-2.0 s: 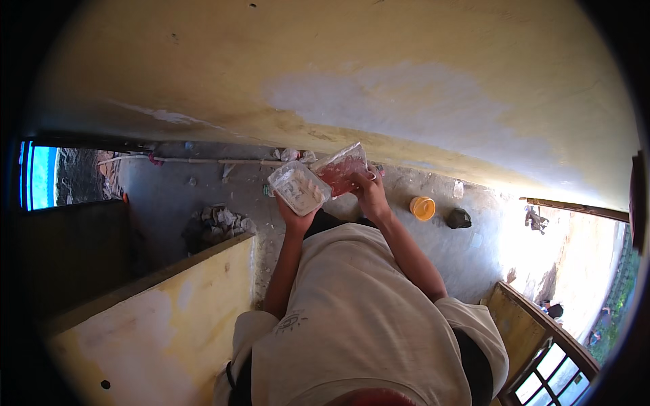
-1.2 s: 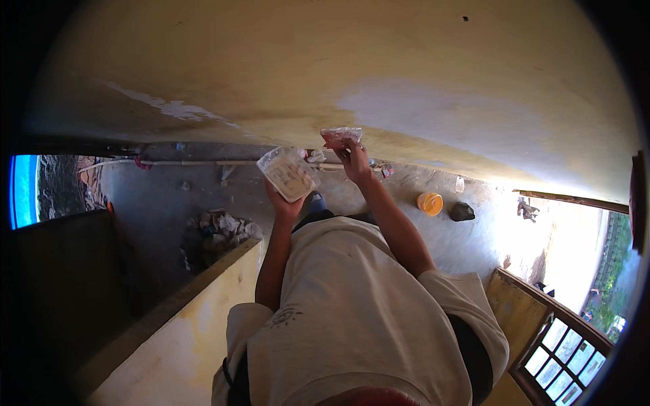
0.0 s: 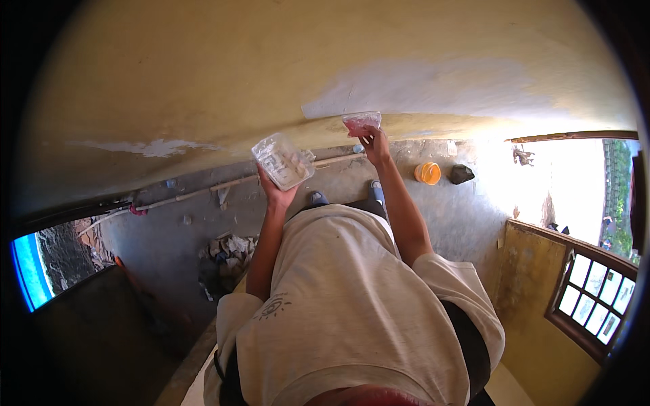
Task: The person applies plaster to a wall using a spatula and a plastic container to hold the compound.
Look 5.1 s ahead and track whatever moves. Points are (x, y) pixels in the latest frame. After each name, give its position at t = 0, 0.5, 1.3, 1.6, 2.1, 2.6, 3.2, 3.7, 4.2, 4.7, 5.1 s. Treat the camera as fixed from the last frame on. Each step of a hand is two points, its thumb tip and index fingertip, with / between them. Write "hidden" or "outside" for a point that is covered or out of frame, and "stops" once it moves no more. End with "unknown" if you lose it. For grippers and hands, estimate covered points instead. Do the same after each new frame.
clear plastic plaster container: (282, 161) (312, 155) (344, 163) (342, 163) (314, 180) (325, 158) (335, 165) (363, 162) (348, 177) (337, 161) (312, 164)
red plastic spatula: (362, 124) (411, 106) (435, 95) (429, 115) (375, 122) (440, 92) (409, 125) (475, 93) (394, 134) (424, 97) (393, 121)
left hand: (260, 162)/(280, 148) (288, 155)/(311, 143) (321, 162)/(340, 149) (319, 164)/(338, 151) (292, 183)/(311, 167) (301, 158)/(322, 145) (311, 162)/(332, 150) (343, 163)/(360, 150) (328, 181)/(343, 166) (314, 162)/(333, 149) (288, 166)/(306, 151)
right hand: (369, 126)/(366, 125) (425, 114)/(421, 110) (447, 102)/(444, 97) (440, 123)/(434, 116) (381, 126)/(380, 124) (449, 104)/(445, 100) (415, 127)/(413, 126) (484, 105)/(479, 99) (398, 137)/(396, 135) (436, 104)/(434, 101) (406, 132)/(402, 124)

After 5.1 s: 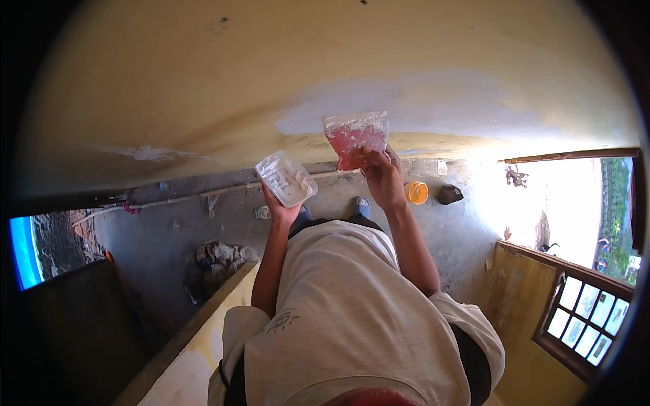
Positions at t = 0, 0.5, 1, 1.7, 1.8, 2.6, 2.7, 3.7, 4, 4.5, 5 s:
clear plastic plaster container: (286, 179) (254, 181) (253, 179) (246, 181) (246, 180) (251, 180) (249, 181) (239, 193) (245, 187) stops
red plastic spatula: (357, 139) (285, 120) (314, 106) (309, 141) (309, 141) (286, 95) (293, 101) (293, 142) (281, 125) (307, 137) (325, 139)
left hand: (263, 179)/(282, 166) (232, 183)/(253, 169) (231, 179)/(252, 166) (224, 180)/(245, 168) (224, 180)/(245, 168) (228, 180)/(249, 168) (227, 181)/(249, 169) (220, 194)/(237, 181) (222, 189)/(244, 174) (230, 188)/(250, 176) (229, 188)/(248, 177)
right hand: (370, 151)/(367, 142) (297, 128)/(289, 122) (335, 122)/(328, 117) (316, 146)/(314, 141) (315, 146)/(313, 140) (304, 106)/(299, 99) (310, 112)/(306, 105) (299, 143)/(298, 141) (286, 136)/(283, 133) (319, 144)/(315, 139) (331, 142)/(329, 140)

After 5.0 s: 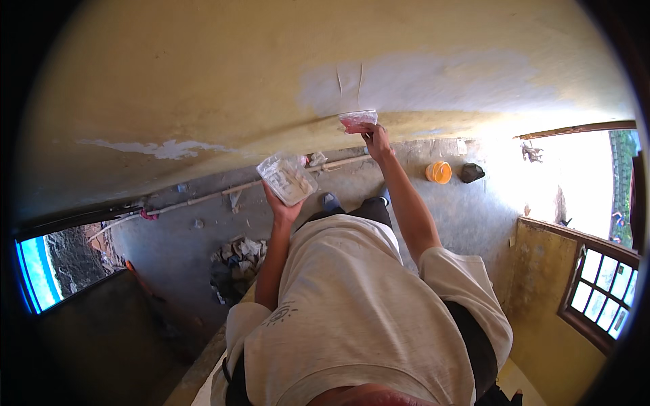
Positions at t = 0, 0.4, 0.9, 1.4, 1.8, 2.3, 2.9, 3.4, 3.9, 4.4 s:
clear plastic plaster container: (286, 179) (298, 170) (290, 177) (287, 177) (294, 176) (287, 179) (297, 169) (301, 164) (289, 174) (293, 172)
red plastic spatula: (359, 122) (362, 85) (352, 121) (337, 105) (352, 66) (364, 130) (373, 102) (397, 61) (356, 110) (359, 69)
left hand: (264, 179)/(283, 165) (274, 171)/(297, 156) (268, 178)/(290, 163) (263, 181)/(285, 165) (268, 176)/(293, 162) (264, 180)/(286, 164) (272, 169)/(295, 157) (275, 166)/(300, 152) (265, 174)/(287, 161) (268, 173)/(292, 159)
right hand: (365, 124)/(363, 123) (381, 85)/(372, 85) (365, 126)/(363, 119) (349, 105)/(343, 101) (380, 76)/(372, 66) (371, 135)/(369, 133) (386, 106)/(383, 104) (417, 76)/(410, 67) (363, 117)/(360, 114) (385, 71)/(376, 68)

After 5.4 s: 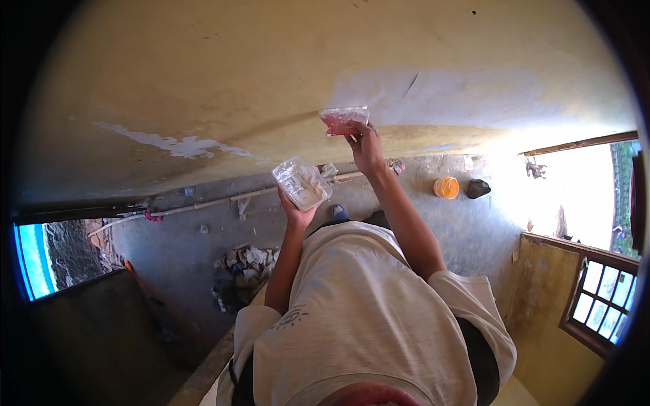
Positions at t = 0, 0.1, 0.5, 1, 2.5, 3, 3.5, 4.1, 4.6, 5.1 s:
clear plastic plaster container: (302, 184) (303, 182) (302, 185) (292, 193) (303, 185) (301, 186) (285, 202) (291, 203) (289, 209) (290, 202)
red plastic spatula: (344, 120) (347, 108) (351, 81) (326, 131) (352, 83) (340, 146) (326, 143) (323, 130) (330, 145) (320, 113)
left hand: (279, 184)/(300, 170) (280, 182)/(302, 169) (278, 186)/(300, 171) (270, 196)/(288, 182) (279, 187)/(301, 171) (278, 187)/(297, 171) (266, 206)/(282, 191) (271, 209)/(286, 193) (270, 213)/(285, 199) (270, 208)/(286, 193)
right hand: (353, 123)/(354, 119) (360, 109)/(359, 106) (372, 89)/(365, 81) (331, 130)/(317, 134) (376, 82)/(368, 81) (348, 148)/(344, 147) (332, 145)/(331, 143) (334, 138)/(333, 133) (335, 149)/(335, 146) (335, 117)/(332, 112)

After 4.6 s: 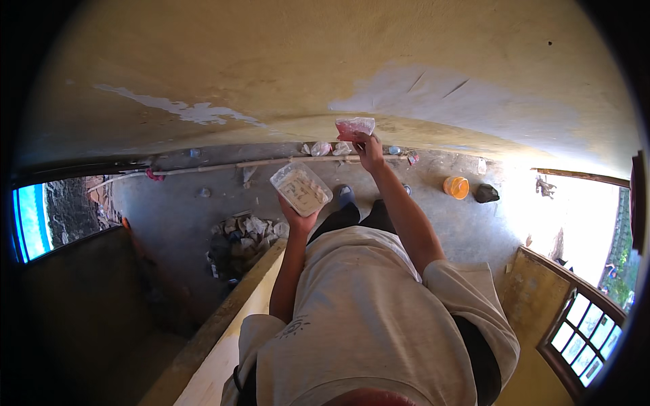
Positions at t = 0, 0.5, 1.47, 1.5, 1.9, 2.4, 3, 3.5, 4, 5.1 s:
red plastic spatula: (354, 129) (357, 98) (349, 124) (349, 124) (344, 112) (355, 135) (363, 108) (346, 129) (344, 120) (343, 124)
right hand: (359, 133)/(359, 130) (372, 106)/(370, 100) (354, 127)/(353, 124) (353, 126)/(353, 124) (352, 121)/(351, 116) (360, 139)/(359, 135) (379, 112)/(375, 107) (356, 136)/(353, 130) (349, 124)/(346, 121) (348, 129)/(347, 126)

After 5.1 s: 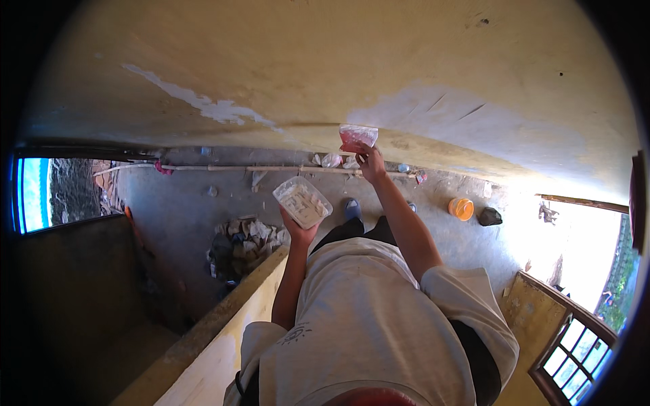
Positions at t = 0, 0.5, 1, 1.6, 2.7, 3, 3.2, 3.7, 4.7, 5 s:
clear plastic plaster container: (303, 202) (311, 186) (310, 186) (311, 188) (322, 182) (326, 181) (328, 177) (342, 168) (376, 185) (370, 191)
red plastic spatula: (357, 138) (365, 106) (363, 150) (372, 104) (398, 125) (435, 98) (450, 117) (429, 144) (466, 167) (455, 169)
left hand: (281, 205)/(299, 191) (287, 188)/(308, 173) (288, 185)/(307, 171) (287, 190)/(307, 175) (297, 180)/(322, 167) (301, 178)/(326, 166) (304, 175)/(329, 164) (318, 165)/(340, 155) (355, 184)/(374, 169) (349, 193)/(365, 177)
right hand: (362, 143)/(361, 140) (383, 108)/(373, 104) (371, 153)/(369, 149) (394, 108)/(387, 104) (412, 129)/(407, 126) (462, 117)/(452, 105) (466, 138)/(459, 129) (437, 150)/(434, 148) (474, 181)/(472, 174) (467, 177)/(462, 172)

